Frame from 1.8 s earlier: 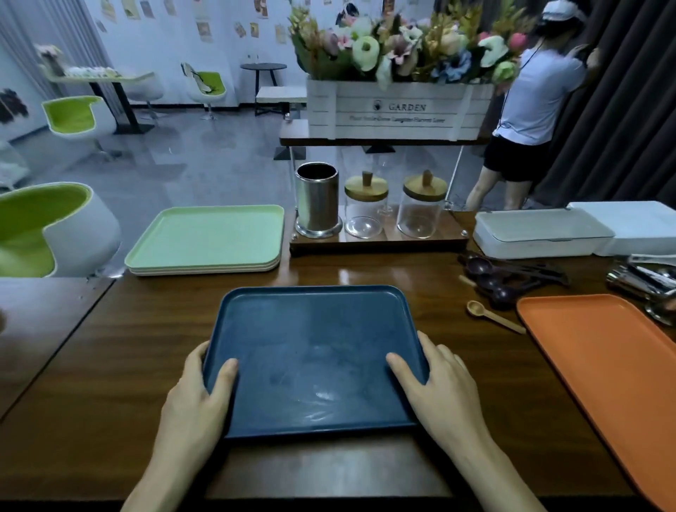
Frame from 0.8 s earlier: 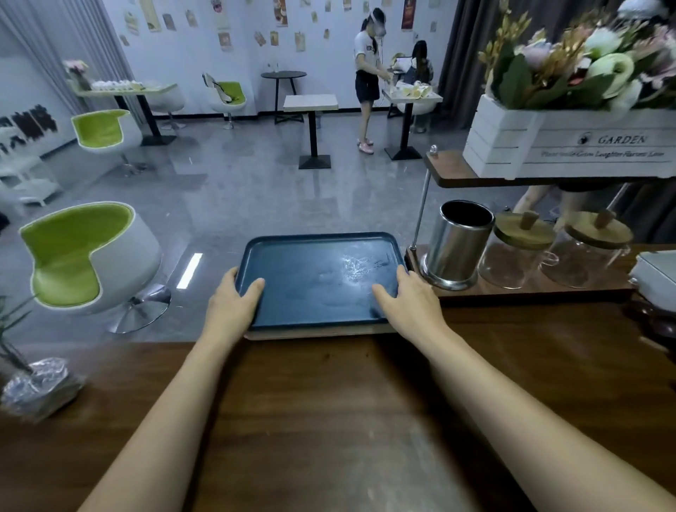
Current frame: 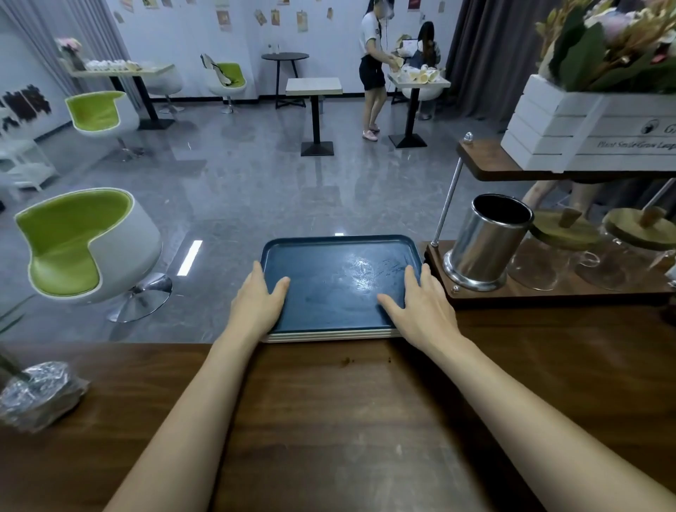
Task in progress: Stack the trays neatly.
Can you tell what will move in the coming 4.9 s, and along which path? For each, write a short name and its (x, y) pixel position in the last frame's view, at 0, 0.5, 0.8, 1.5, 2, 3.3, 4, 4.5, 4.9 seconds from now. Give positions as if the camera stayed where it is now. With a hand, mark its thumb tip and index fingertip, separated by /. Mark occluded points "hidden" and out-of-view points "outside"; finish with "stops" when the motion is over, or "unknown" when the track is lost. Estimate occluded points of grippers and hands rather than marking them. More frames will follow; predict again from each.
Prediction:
dark blue tray: (338, 283) (343, 286) (342, 285) (363, 276) stops
orange tray: outside outside outside outside outside outside (495, 421) (346, 274) (346, 279)
left hand: (286, 277)/(258, 263) (276, 291)/(252, 276) (278, 292)/(254, 278) outside outside outside (374, 434)/(284, 413) (291, 289)/(261, 279) (299, 294)/(274, 285)
right hand: (381, 289)/(412, 261) (394, 297)/(417, 275) (393, 303)/(413, 274) outside outside outside (557, 443)/(547, 346) (383, 297)/(411, 260) (386, 292)/(404, 289)

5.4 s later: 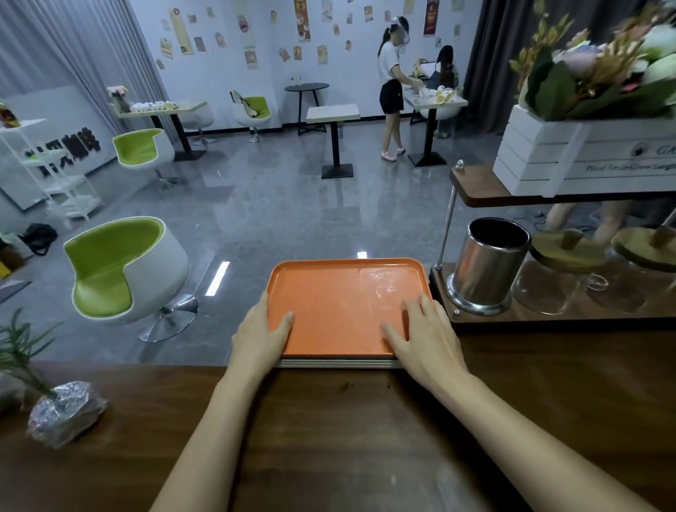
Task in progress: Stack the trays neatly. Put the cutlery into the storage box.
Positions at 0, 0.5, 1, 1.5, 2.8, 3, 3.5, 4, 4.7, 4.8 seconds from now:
orange tray: (346, 307) (346, 308) (347, 308) (353, 311) (491, 330) stops
left hand: (292, 309)/(268, 285) (279, 320)/(256, 308) (327, 318)/(320, 294) (324, 323)/(318, 306) outside outside outside outside outside outside
right hand: (383, 320)/(404, 298) (398, 329)/(420, 305) (352, 329)/(364, 298) (392, 350)/(385, 332) outside outside outside outside outside outside

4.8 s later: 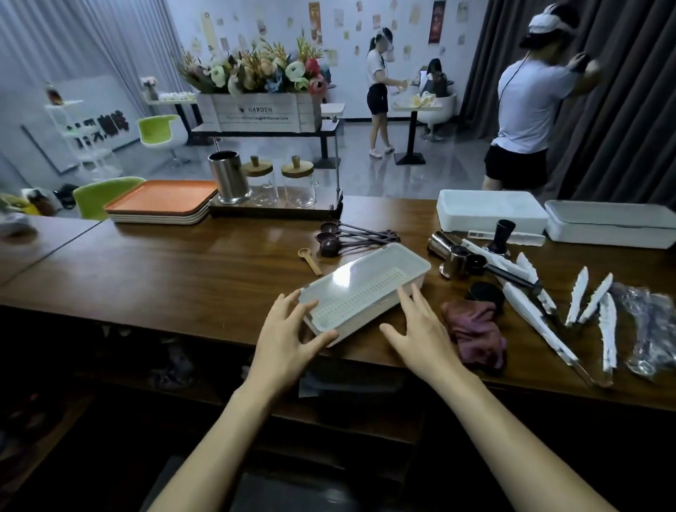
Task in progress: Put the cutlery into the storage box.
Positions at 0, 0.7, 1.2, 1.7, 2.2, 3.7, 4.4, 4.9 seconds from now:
white storage box with clear hinged lid: (363, 291) (391, 287) (394, 286) (384, 282) (379, 269) (376, 270) (376, 278) (382, 289)
white plastic tongs: (576, 333) (576, 333) (576, 333) (576, 333) (576, 333) (540, 301) (398, 267) (369, 295)
left hand: (337, 330)/(318, 300) (394, 319)/(358, 290) (354, 306)/(359, 299) (370, 307)/(333, 260) (373, 299)/(344, 265) (372, 296)/(343, 262) (350, 293)/(336, 253) (330, 288)/(336, 249)
right hand: (381, 322)/(402, 279) (394, 317)/(414, 278) (382, 319)/(411, 266) (373, 314)/(412, 269) (435, 288)/(446, 268) (523, 312)/(568, 267) (424, 269)/(407, 247) (395, 280)/(368, 272)

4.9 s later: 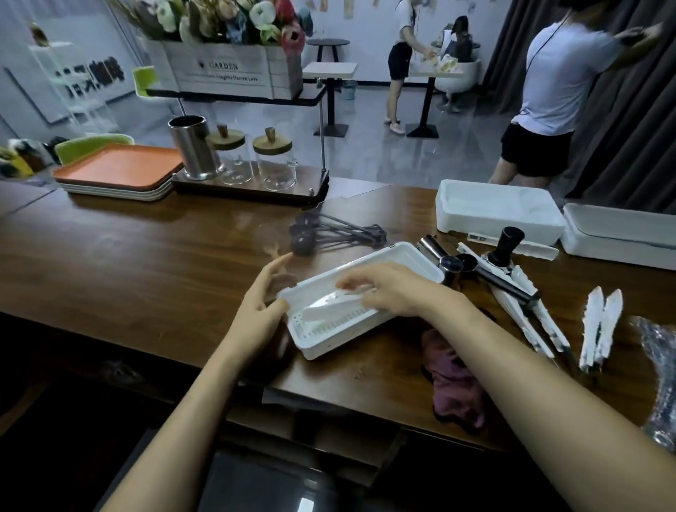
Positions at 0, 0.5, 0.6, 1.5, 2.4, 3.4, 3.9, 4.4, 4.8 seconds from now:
white plastic tongs: (343, 303) (357, 298) (357, 296) (354, 291) stops
white plastic tongs: (599, 329) (599, 329) (599, 329) (594, 311) (596, 330) (517, 291) (399, 277) (333, 280) (329, 297)
left hand: (285, 307)/(297, 258) (288, 292)/(298, 279) (288, 293)/(299, 280) (301, 298)/(299, 278) (300, 299)/(299, 279) (299, 298)/(300, 278) stops
right hand: (369, 298)/(337, 284) (379, 301)/(350, 300) (395, 296)/(368, 298) (524, 331)/(602, 293) (573, 325)/(614, 309) (519, 308)/(529, 277) (405, 292)/(400, 266) (333, 295)/(325, 275) (331, 303)/(316, 287)

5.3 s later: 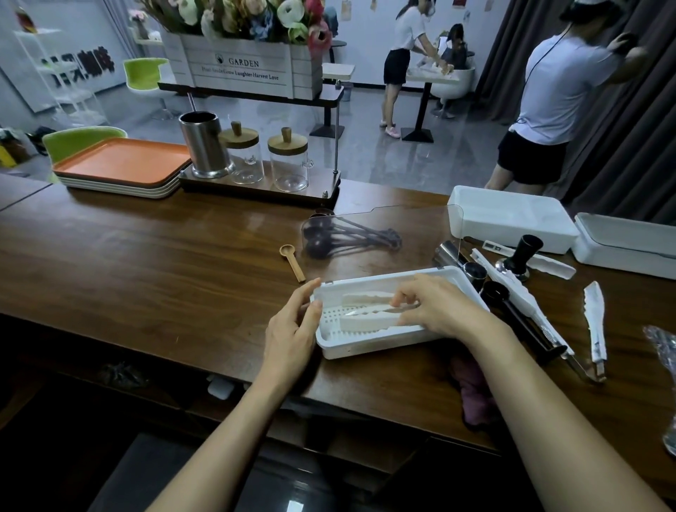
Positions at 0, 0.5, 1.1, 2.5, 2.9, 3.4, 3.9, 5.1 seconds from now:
white plastic tongs: (565, 322) (565, 322) (569, 317) (381, 251) (354, 277) (374, 317) (378, 319) (388, 329)
right hand: (398, 318)/(393, 305) (424, 306)/(416, 305) (555, 327)/(622, 310) (386, 271)/(378, 240) (367, 291)/(349, 267) (387, 322)/(386, 312) (390, 321)/(389, 315) (408, 339)/(400, 306)

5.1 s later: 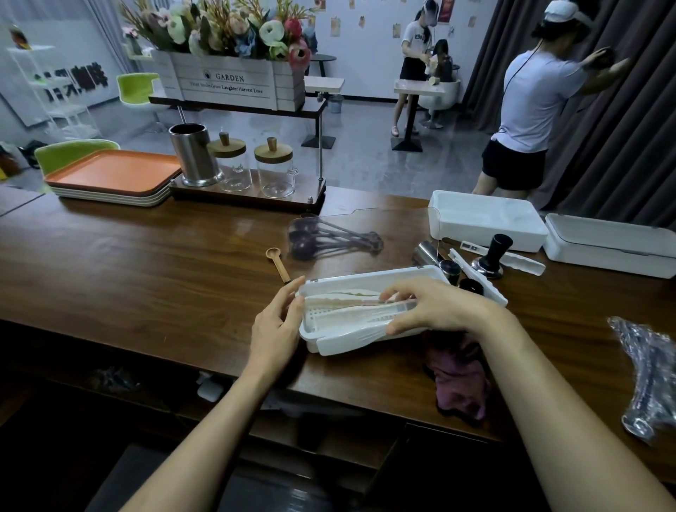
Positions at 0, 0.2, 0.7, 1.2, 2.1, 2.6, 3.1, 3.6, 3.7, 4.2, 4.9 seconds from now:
white plastic tongs: (368, 323) (368, 316) (335, 270) (356, 318) stops
white plastic tongs with a barcode label: (491, 267) (491, 267) (491, 267) (491, 267) (491, 267) (491, 267) (490, 268) (495, 252) (492, 241) (490, 223) (365, 295)
right hand: (383, 330)/(377, 300) (390, 318)/(380, 297) (346, 290)/(336, 265) (370, 313)/(361, 298) (403, 294)/(396, 290) (487, 283)/(527, 252) (485, 289)/(508, 243) (505, 261)/(514, 233) (511, 251)/(519, 225) (502, 229)/(494, 205) (394, 294)/(376, 282)

